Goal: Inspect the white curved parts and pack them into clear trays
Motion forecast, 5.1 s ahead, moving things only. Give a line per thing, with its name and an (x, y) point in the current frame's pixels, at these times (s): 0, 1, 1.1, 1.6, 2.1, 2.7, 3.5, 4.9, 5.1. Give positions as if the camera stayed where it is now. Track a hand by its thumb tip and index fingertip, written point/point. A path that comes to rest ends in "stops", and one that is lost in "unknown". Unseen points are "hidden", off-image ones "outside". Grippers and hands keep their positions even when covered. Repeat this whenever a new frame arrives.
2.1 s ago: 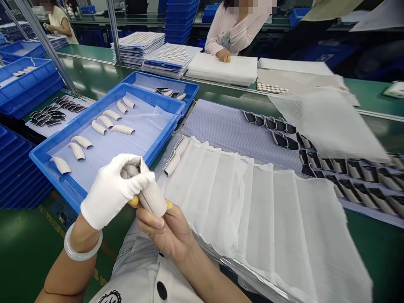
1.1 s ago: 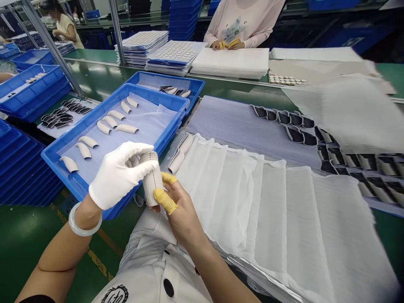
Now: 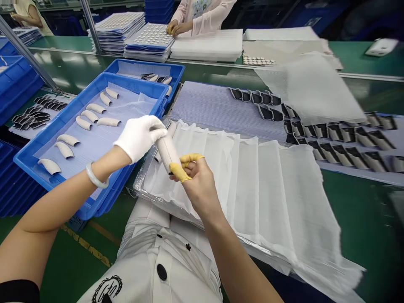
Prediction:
white curved ribbed shell pair: (167, 153) (152, 174) (152, 174) (153, 171) (152, 175) (152, 175) hidden hidden hidden
white curved half shell: (68, 139) (68, 139) (68, 139) (68, 139) (68, 139) (72, 140) (80, 159) (153, 192) (159, 207)
white curved half shell: (83, 123) (83, 123) (83, 123) (83, 123) (83, 123) (83, 123) (90, 168) (162, 182) (164, 191)
left hand: (164, 131)/(162, 131) (155, 163)/(154, 162) (153, 163)/(154, 162) (158, 150)/(158, 153) (70, 127)/(71, 129) (75, 140)/(74, 138) (91, 154)/(96, 157) (166, 213)/(131, 147) (143, 170)/(135, 155)
right hand: (169, 163)/(180, 162) (154, 184)/(151, 177) (151, 185)/(149, 177) (151, 183)/(148, 183) (141, 148)/(136, 142) (84, 129)/(86, 124) (95, 173)/(97, 164) (169, 200)/(152, 199) (175, 208)/(154, 211)

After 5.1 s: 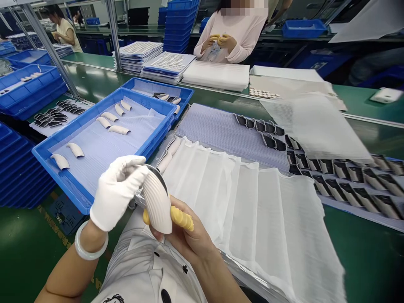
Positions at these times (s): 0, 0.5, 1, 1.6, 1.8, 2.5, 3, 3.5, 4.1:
white curved half shell: (157, 202) (168, 197) (175, 187) (173, 179) (176, 184) (191, 181) (192, 181) (190, 179) (195, 181)
white curved half shell: (163, 189) hidden hidden (181, 179) (184, 182) (200, 179) (201, 177) (198, 174) hidden
left hand: (148, 171)/(142, 158) (153, 166)/(152, 162) (155, 154)/(154, 160) (169, 155)/(168, 160) (174, 158)/(171, 162) (182, 146)/(181, 157) (184, 151)/(179, 156) (178, 153)/(174, 159) (198, 182)/(186, 154)
right hand: (171, 206)/(152, 210) (176, 201)/(148, 199) (181, 197)/(155, 192) (175, 193)/(165, 181) (178, 195)/(170, 179) (188, 194)/(174, 183) (194, 190)/(181, 196) (195, 191)/(176, 178) (208, 187)/(188, 198)

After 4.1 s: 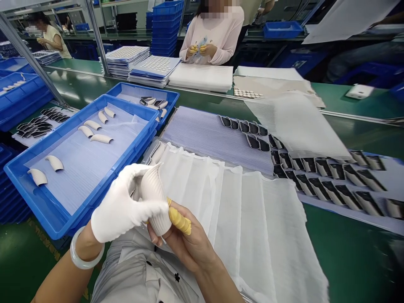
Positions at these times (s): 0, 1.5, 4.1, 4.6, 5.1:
left hand: (162, 200)/(152, 169) (157, 175)/(152, 170) (88, 129)/(87, 126) (107, 115)/(105, 114) (108, 109)/(106, 118)
right hand: (169, 206)/(152, 218) (164, 206)/(145, 210) unknown

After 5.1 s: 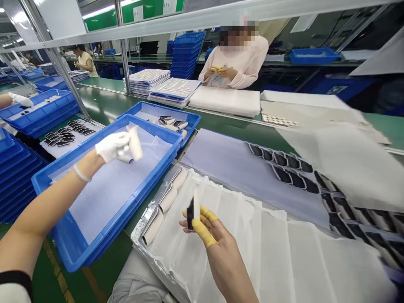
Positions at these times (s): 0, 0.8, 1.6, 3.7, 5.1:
white curved half shell: (194, 210) (177, 260) (181, 265) (190, 267) (201, 280)
white curved half shell: (135, 143) (172, 269) (178, 281) (185, 286) hidden
left hand: (136, 135)/(131, 141) (172, 232)/(167, 217) (180, 217)/(173, 216) (187, 217)/(183, 219) (183, 217)/(191, 227)
right hand: (192, 214)/(190, 206) (174, 276)/(169, 245) outside/(173, 240) (207, 260)/(198, 288) (223, 285)/(184, 282)

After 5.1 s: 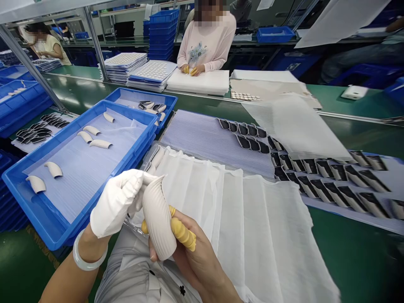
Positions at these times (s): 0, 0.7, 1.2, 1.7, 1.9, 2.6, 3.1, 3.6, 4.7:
white curved half shell: (159, 217) (164, 218) (167, 208) (162, 213) (161, 206) (161, 207) (160, 208) (161, 206) (160, 197)
white curved half shell: hidden (147, 205) (151, 192) hidden hidden hidden (150, 213) (153, 210) (155, 200)
left hand: (143, 173)/(155, 184) (154, 174)/(150, 184) (169, 205)/(156, 177) (156, 182)/(153, 178) (153, 182)/(153, 178) (161, 194)/(156, 178) (148, 176)/(148, 180) (157, 177)/(152, 178) (153, 171)/(148, 176)
right hand: (172, 215)/(148, 224) (167, 211)/(149, 228) (159, 213)/(161, 218) (165, 204)/(151, 212) (173, 202)/(154, 212) (173, 203)/(155, 213) (169, 208)/(152, 213) (158, 209)/(156, 195) (162, 205)/(171, 207)

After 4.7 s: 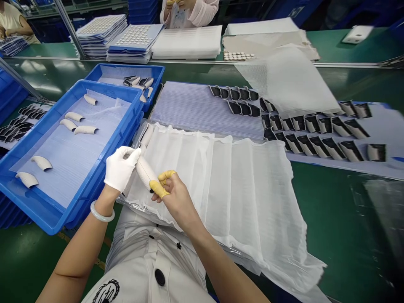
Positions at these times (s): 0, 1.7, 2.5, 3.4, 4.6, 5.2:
white curved half shell: (149, 173) hidden hidden (160, 136) stops
white curved half shell: (144, 177) hidden hidden (155, 136) stops
white curved half shell: (74, 116) (74, 116) (60, 119) (65, 157) (135, 179) (155, 190)
white curved half shell: (90, 99) (90, 99) (90, 100) (43, 160) (132, 173) hidden
left hand: (140, 150)/(137, 155) (72, 116)/(71, 115) (56, 118)/(58, 121) (62, 151)/(67, 153) (145, 196)/(114, 142) (128, 152)/(136, 151)
right hand: (151, 179)/(160, 180) (132, 138)/(129, 134) (91, 104)/(94, 100) (62, 166)/(67, 159) (144, 188)/(133, 191) (168, 191)/(146, 201)

